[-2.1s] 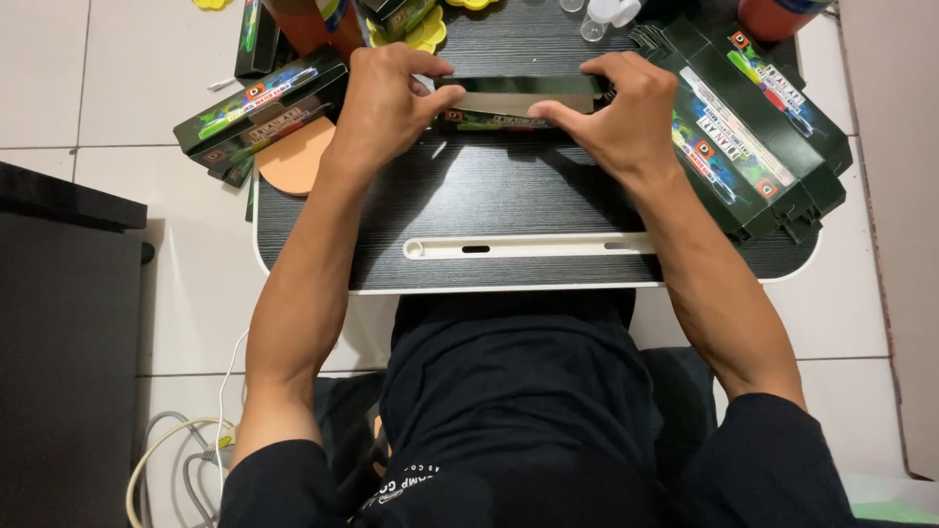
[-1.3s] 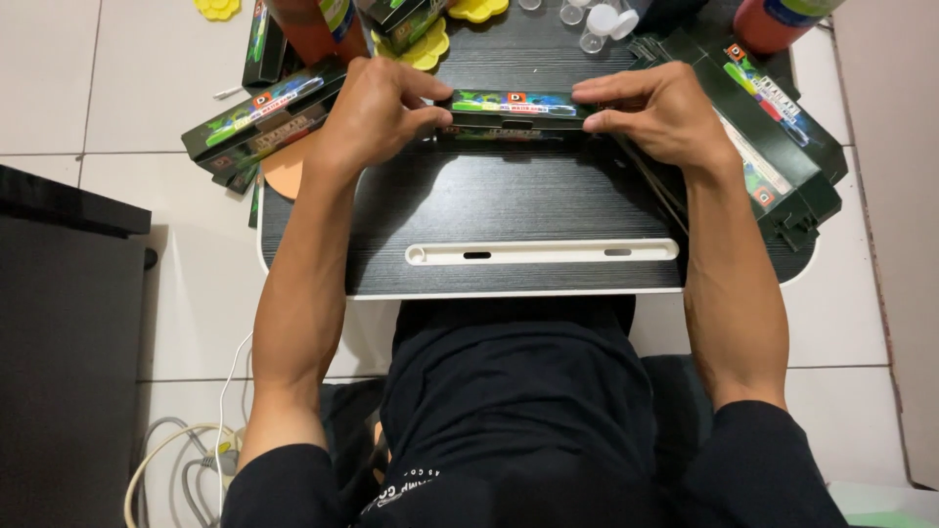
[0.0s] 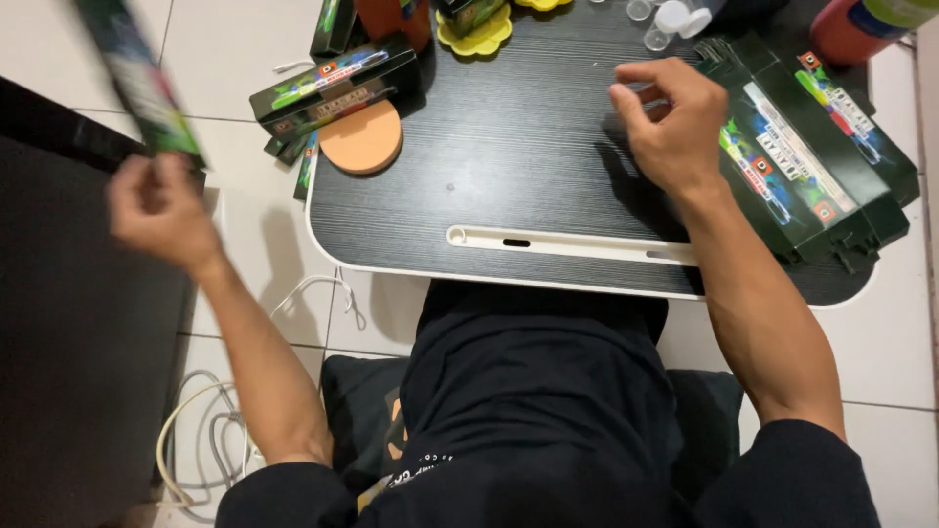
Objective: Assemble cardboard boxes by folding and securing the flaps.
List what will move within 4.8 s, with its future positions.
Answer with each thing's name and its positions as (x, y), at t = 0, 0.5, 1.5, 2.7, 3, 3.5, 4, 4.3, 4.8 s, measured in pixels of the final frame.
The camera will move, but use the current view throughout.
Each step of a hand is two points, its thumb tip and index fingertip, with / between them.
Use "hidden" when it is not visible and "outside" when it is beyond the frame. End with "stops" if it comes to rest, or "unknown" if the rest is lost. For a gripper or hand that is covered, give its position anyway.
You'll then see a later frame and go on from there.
assembled dark green printed cardboard box: (139, 76) (285, 145) hidden hidden hidden hidden hidden hidden hidden
flat dark green box blank with white inside: (801, 148) (801, 148) (801, 148) (801, 148) (814, 117) (829, 100) (773, 84) (636, 72) (561, 121)
left hand: (162, 156)/(145, 159) (300, 157)/(280, 151) (588, 128)/(583, 120) (585, 135)/(580, 135) (588, 138)/(577, 137) (585, 136)/(575, 135) (585, 81)/(596, 79) (532, 74)/(538, 47) (556, 98)/(544, 84)
right hand: (616, 85)/(616, 75) (593, 100)/(593, 100) (699, 145)/(728, 98) (713, 163)/(732, 130) (750, 152)/(729, 103) (834, 113)/(777, 94) outside (690, 101)/(699, 72) (597, 180)/(606, 182)

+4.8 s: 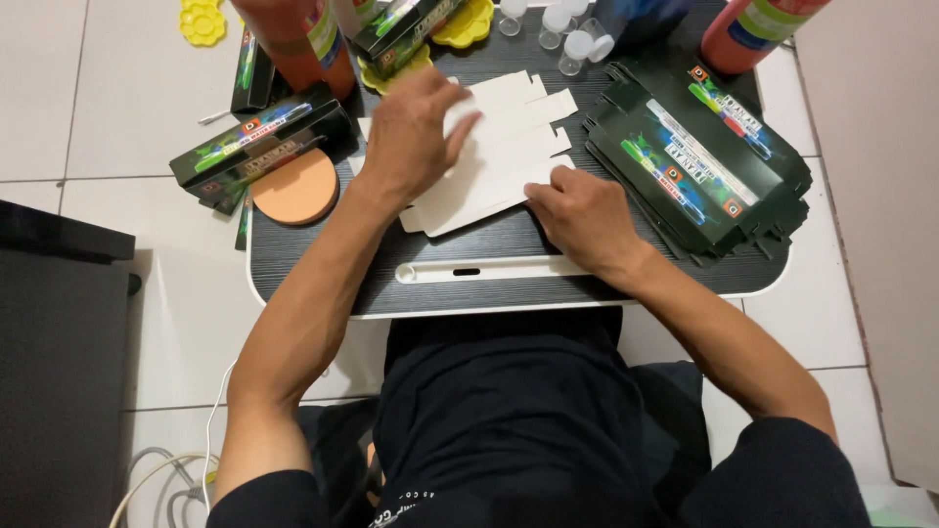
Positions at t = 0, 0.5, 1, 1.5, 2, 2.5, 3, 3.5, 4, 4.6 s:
flat dark green box blank with white inside: (472, 153) (467, 142) (470, 135) (470, 131) (472, 129) (472, 132) (473, 129) (482, 126) (481, 132) (535, 148)
left hand: (479, 121)/(466, 109) (492, 207)/(493, 201) (491, 195)/(497, 187) (495, 198)/(499, 198) (494, 206)/(494, 200) (489, 238)/(493, 194) (484, 227)/(479, 207) (449, 213)/(469, 187) (466, 222)/(456, 194) (490, 146)/(478, 141)
right hand: (531, 195)/(539, 196) (529, 181)/(535, 185) (532, 168)/(538, 175) (540, 189)/(529, 181) (544, 201)/(527, 178) (559, 192)/(537, 171) (560, 185)/(547, 174) (558, 165)/(552, 164) (553, 167)/(550, 162) (580, 123)/(590, 120)

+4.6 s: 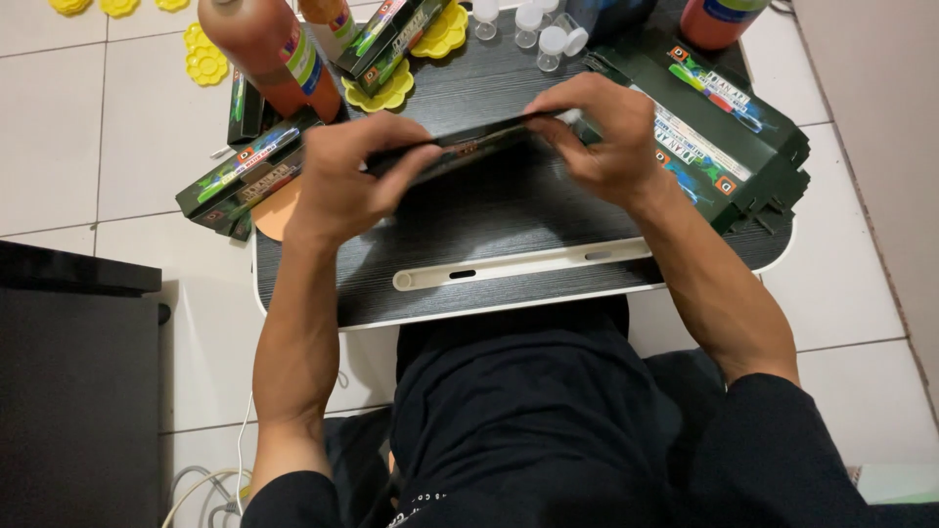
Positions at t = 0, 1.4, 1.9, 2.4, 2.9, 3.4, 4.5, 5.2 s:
flat dark green box blank with white inside: (481, 144) (473, 177) stops
left hand: (438, 146)/(425, 143) (444, 133)/(434, 103) (450, 114)/(443, 115) (438, 134)/(428, 116) (460, 150)/(446, 129) (461, 148)/(456, 122) (446, 167)/(427, 128) (447, 175)/(411, 141)
right hand: (526, 115)/(535, 110) (502, 108)/(492, 98) (493, 131)/(488, 97) (488, 138)/(485, 105) (494, 137)/(487, 121) (472, 148)/(462, 112) (484, 132)/(481, 109) (491, 131)/(486, 110)

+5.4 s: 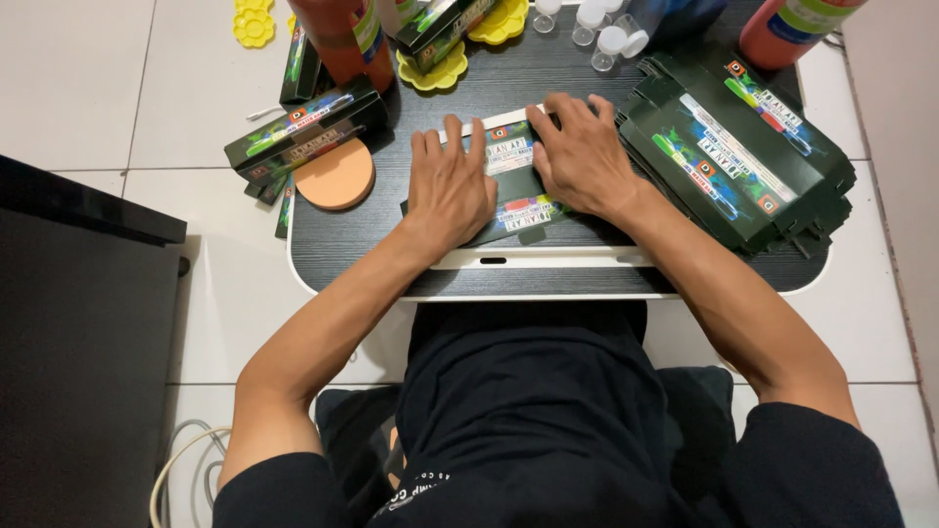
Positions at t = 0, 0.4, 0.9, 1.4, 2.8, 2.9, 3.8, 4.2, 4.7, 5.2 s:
flat dark green box blank with white inside: (515, 176) (518, 172) (520, 173) (514, 180) (528, 143) (534, 115) (517, 139) (512, 136) stops
left hand: (485, 174)/(474, 119) (501, 172)/(481, 127) (510, 160)/(506, 119) (478, 116)/(474, 120) (486, 132)/(466, 132) (480, 138)/(467, 152) (503, 173)/(521, 145) (509, 175)/(518, 171) (521, 199)/(516, 191) (513, 213)/(505, 189)
right hand: (536, 146)/(530, 109) (530, 150)/(522, 113) (529, 151)/(519, 114) (543, 126)/(546, 95) (574, 117)/(603, 119) (589, 114)/(604, 124) (549, 161)/(546, 143) (544, 162)/(547, 157) (535, 171)/(544, 157) (544, 176)/(553, 142)

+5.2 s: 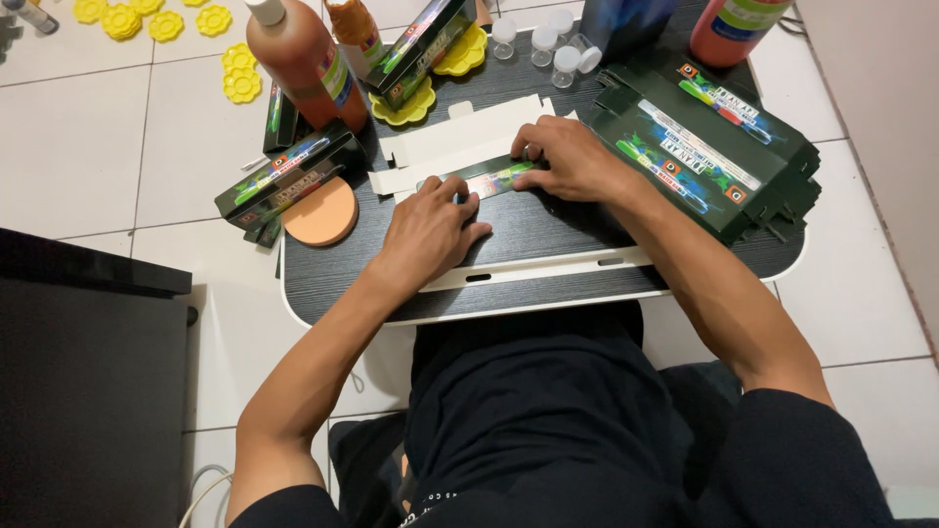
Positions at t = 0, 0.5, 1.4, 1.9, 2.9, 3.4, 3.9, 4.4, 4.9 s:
flat dark green box blank with white inside: (477, 151) (470, 154) (476, 150) (481, 155) (490, 150) (488, 193) (488, 197) stops
left hand: (486, 226)/(477, 205) (477, 239)/(465, 205) (473, 209)/(461, 201) (469, 210)/(455, 172) (446, 150)/(434, 117) (463, 172)/(447, 148) (461, 169)/(453, 149) (465, 171)/(467, 169) (502, 195)/(480, 169)
right hand: (513, 189)/(517, 156) (518, 188)/(517, 145) (534, 182)/(520, 146) (535, 187)/(532, 152) (544, 112)/(589, 57) (533, 159)/(542, 99) (522, 155)/(493, 112) (518, 162)/(513, 168) (507, 194)/(492, 157)

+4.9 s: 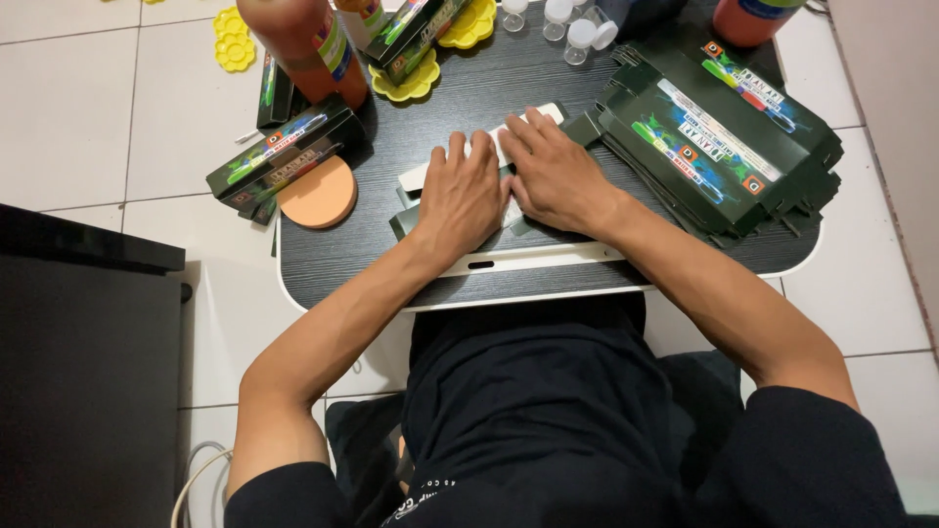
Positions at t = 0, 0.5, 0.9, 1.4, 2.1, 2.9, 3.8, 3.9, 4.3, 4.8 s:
left hand: (510, 177)/(488, 149) (495, 173)/(477, 162) (446, 176)/(453, 150) (446, 178)/(444, 159) (431, 196)/(422, 179) (429, 196)/(422, 179) (433, 199)/(417, 178) (434, 198)/(416, 177) (431, 199)/(420, 177) (468, 179)/(451, 151)
right hand: (515, 176)/(500, 136) (515, 169)/(496, 130) (512, 164)/(501, 125) (496, 185)/(478, 152) (461, 219)/(436, 189) (487, 207)/(456, 175) (504, 178)/(472, 150) (505, 175)/(476, 147) (509, 167)/(483, 138) (512, 145)/(495, 129)

